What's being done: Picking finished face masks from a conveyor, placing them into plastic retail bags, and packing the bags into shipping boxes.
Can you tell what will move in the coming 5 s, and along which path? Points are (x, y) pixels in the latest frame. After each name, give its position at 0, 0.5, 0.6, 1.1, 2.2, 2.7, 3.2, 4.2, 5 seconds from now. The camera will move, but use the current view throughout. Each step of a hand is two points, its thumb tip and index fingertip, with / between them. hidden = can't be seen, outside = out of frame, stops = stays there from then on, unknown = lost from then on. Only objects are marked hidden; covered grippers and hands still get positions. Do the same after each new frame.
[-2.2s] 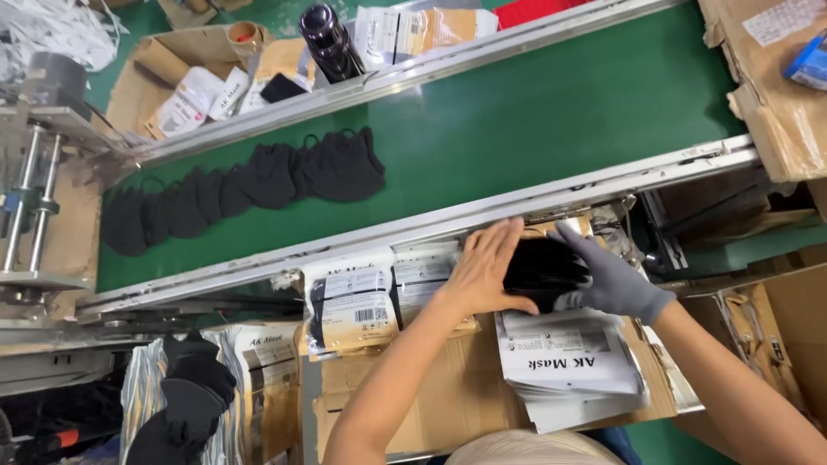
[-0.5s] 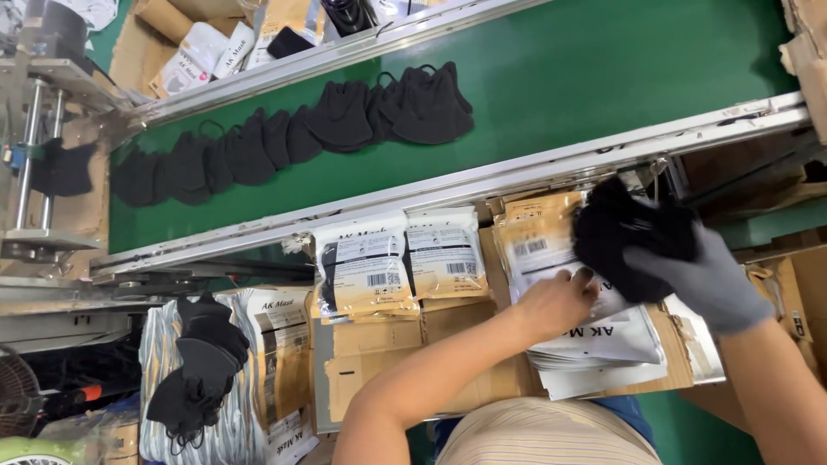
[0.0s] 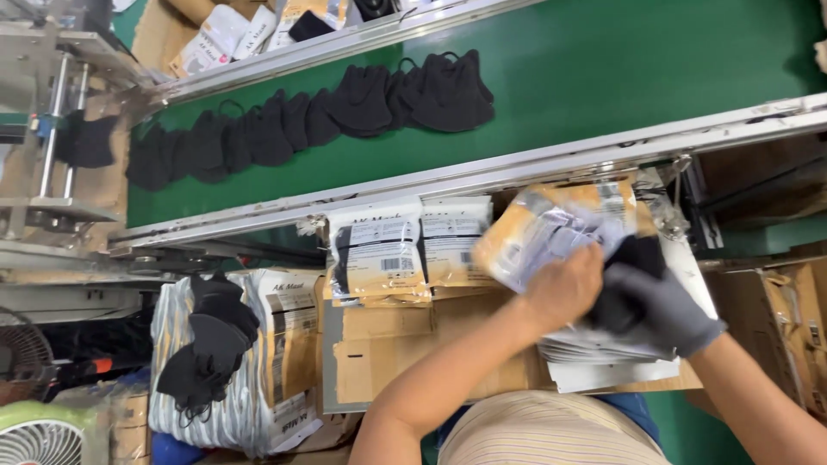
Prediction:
stack of black face masks: (355, 106) (355, 106) (355, 106) (355, 106) (355, 106) (355, 106) outside (600, 154) (624, 263)
AK Mask plastic bag: (549, 239) (556, 285) (564, 294) (550, 341) (420, 268) stops
left hand: (587, 276)/(593, 246) (615, 333)/(618, 295) (626, 346)/(625, 311) (586, 325)/(599, 319) (369, 176)/(332, 139) (321, 160)/(302, 135) (349, 126)/(338, 98) (552, 208)/(538, 160) (561, 301)/(573, 210)
right hand: (607, 289)/(604, 270) (620, 368)/(600, 346) (618, 379)/(605, 353) (579, 357)/(571, 337) unknown

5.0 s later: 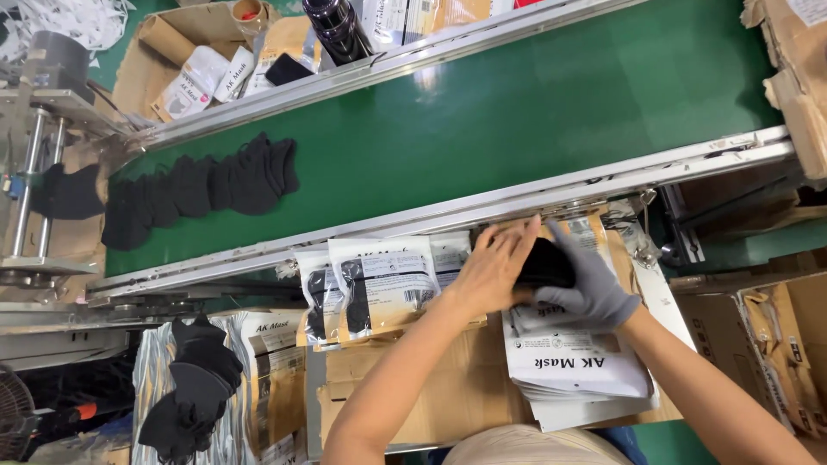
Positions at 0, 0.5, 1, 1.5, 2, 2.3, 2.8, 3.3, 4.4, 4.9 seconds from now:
stack of black face masks: (545, 265) (538, 272) (575, 262) (589, 325) (595, 293) (580, 375) hidden hidden hidden hidden
AK Mask plastic bag: (569, 316) (569, 316) (556, 282) (519, 263) (543, 286) (522, 401) (507, 369) (354, 304) (332, 305) (332, 305)
left hand: (524, 305)/(527, 218) (532, 298)/(531, 214) (557, 319)/(560, 314) (544, 287)/(547, 281) (588, 332)/(589, 293) (577, 362)/(569, 334) (518, 324)/(512, 322) (317, 246)/(318, 253) (327, 253)/(302, 230) (260, 222)/(242, 199)
right hand: (535, 303)/(542, 225) (537, 301)/(532, 248) (579, 292)/(559, 245) (604, 316)/(595, 295) (598, 313)/(591, 302) (571, 401)/(558, 370) (527, 335)/(519, 319) (501, 294)/(503, 290) (516, 224)/(518, 196) unknown

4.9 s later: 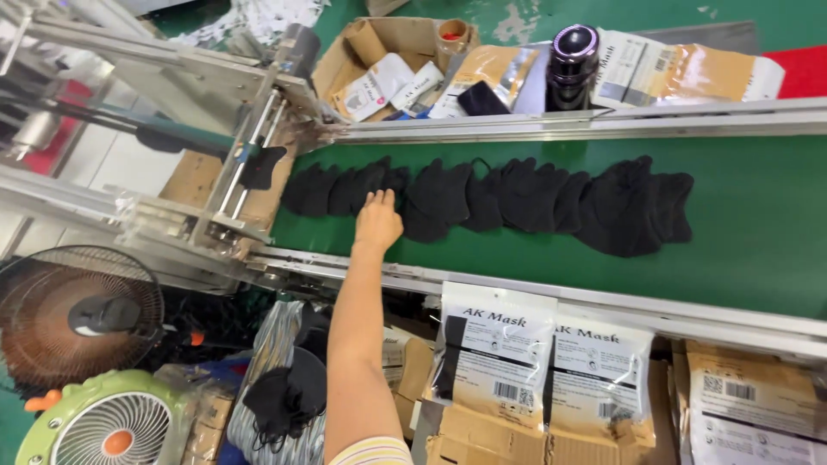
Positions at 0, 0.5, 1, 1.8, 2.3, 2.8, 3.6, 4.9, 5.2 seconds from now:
stack of black face masks: (530, 198) (563, 200) (649, 202) (663, 197) (825, 343) outside (801, 438) (790, 402) (746, 372)
left hand: (397, 214)/(390, 188) (473, 230)/(466, 178) (510, 212)/(514, 176) (604, 224)/(616, 181) (748, 329)/(707, 254) (712, 464)/(756, 334) (687, 427)/(729, 333) (671, 348)/(653, 321) (658, 330)/(650, 310)

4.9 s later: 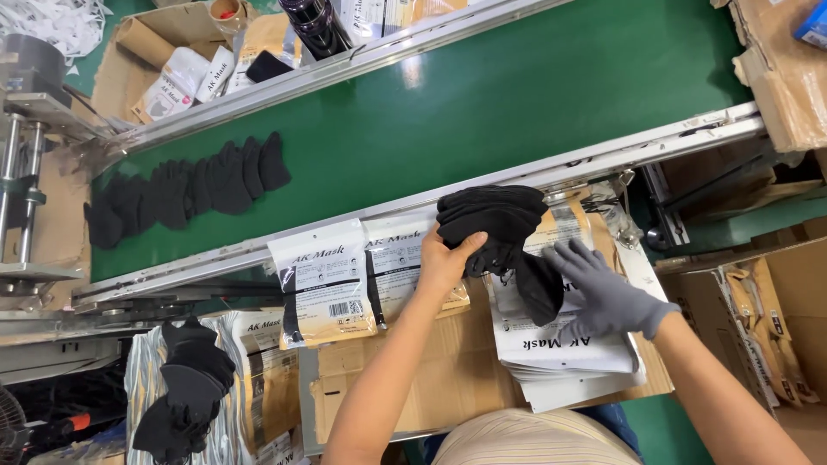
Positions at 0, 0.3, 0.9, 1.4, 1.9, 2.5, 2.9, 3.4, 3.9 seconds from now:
stack of black face masks: (494, 230) (483, 223) (532, 257) (552, 230) (575, 225) (590, 305) (590, 324) (574, 378) hidden
AK Mask plastic bag: (556, 304) (556, 304) (556, 304) (556, 304) (538, 269) (512, 257) (509, 293) (507, 400) (511, 370)
left hand: (485, 235)/(472, 221) (469, 225)/(463, 212) (525, 281)/(510, 224) (519, 277)/(511, 244) (538, 302)/(542, 294) (549, 272)/(549, 268) (566, 310)/(569, 273) (567, 366)/(558, 360) (561, 316)/(548, 291)
right hand: (559, 320)/(543, 246) (549, 303)/(535, 283) (538, 294)/(528, 231) (546, 274)/(538, 219) (599, 257)/(569, 212) (593, 299)/(585, 291) (585, 311)/(577, 292) (564, 410)/(550, 394) (549, 333)/(540, 311)

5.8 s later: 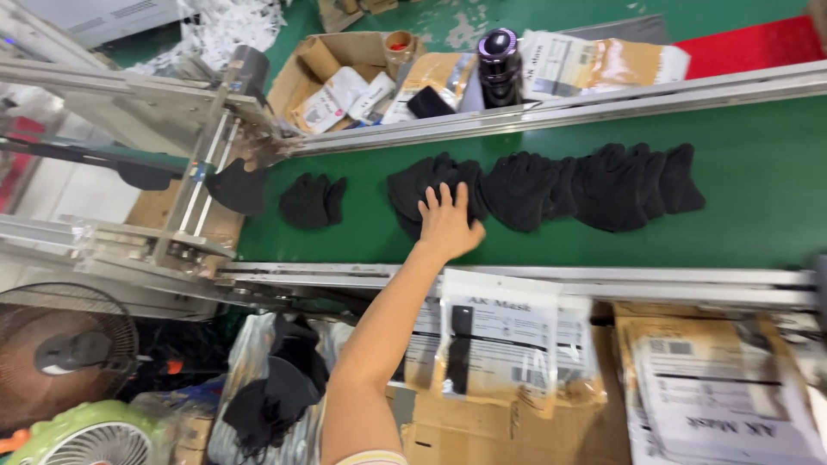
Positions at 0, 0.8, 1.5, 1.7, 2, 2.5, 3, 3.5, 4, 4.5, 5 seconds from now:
stack of black face masks: (536, 191) (559, 208) (796, 426) outside (794, 461) outside (774, 443) outside outside outside hidden
AK Mask plastic bag: (711, 385) (711, 385) (711, 385) (711, 385) (711, 385) (711, 385) (711, 385) (680, 437) (686, 461) outside outside
left hand: (478, 231)/(465, 184) (535, 236)/(539, 184) (683, 391)/(631, 273) (655, 427)/(670, 316) (642, 420)/(669, 320) (632, 406)/(673, 316) (647, 444)/(650, 434) (682, 451)/(697, 436) (720, 459)/(728, 432) outside outside
right hand: (781, 257)/(786, 274) (587, 206)/(610, 191) (720, 391)/(747, 340) (679, 440)/(736, 343) (663, 423)/(705, 337) (662, 433)/(670, 350) (688, 427)/(694, 369) (780, 456)/(779, 390) outside/(703, 437) outside outside/(691, 438)

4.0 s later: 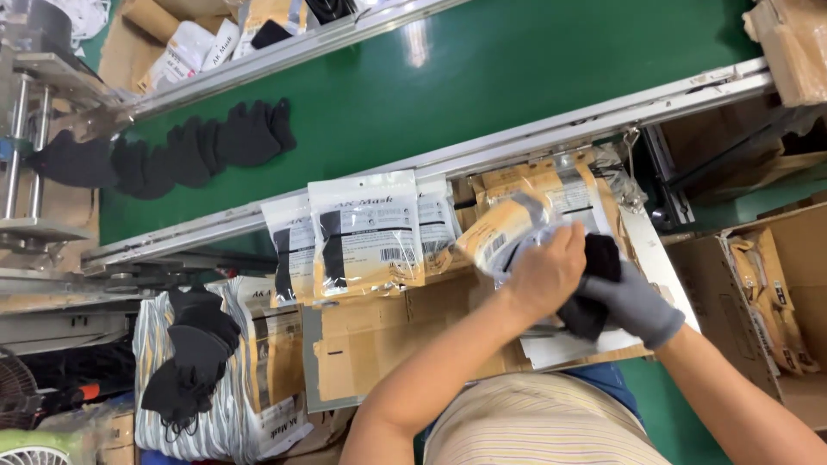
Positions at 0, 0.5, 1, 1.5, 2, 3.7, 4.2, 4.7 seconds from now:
stack of black face masks: (592, 282) (619, 274) hidden hidden hidden hidden hidden hidden
stack of black face masks: (204, 149) (204, 149) (204, 149) (204, 149) (204, 149) (204, 149) (312, 135) (316, 125)
AK Mask plastic bag: (367, 235) (367, 235) (367, 235) (367, 235) (387, 229) (415, 250) stops
AK Mask plastic bag: (517, 239) (497, 318) (437, 366) (262, 289) (304, 253) (333, 278) stops
left hand: (579, 258)/(579, 236) (596, 306)/(597, 258) (524, 290)/(519, 279) (240, 231)/(242, 243) (336, 236)/(286, 210) (253, 220)/(224, 194) (197, 193)/(186, 170) (273, 173)/(263, 144)
right hand: (577, 283)/(573, 254) (599, 317)/(595, 323) (555, 287)/(554, 251) (430, 288)/(444, 275) (419, 284)/(371, 251) unknown

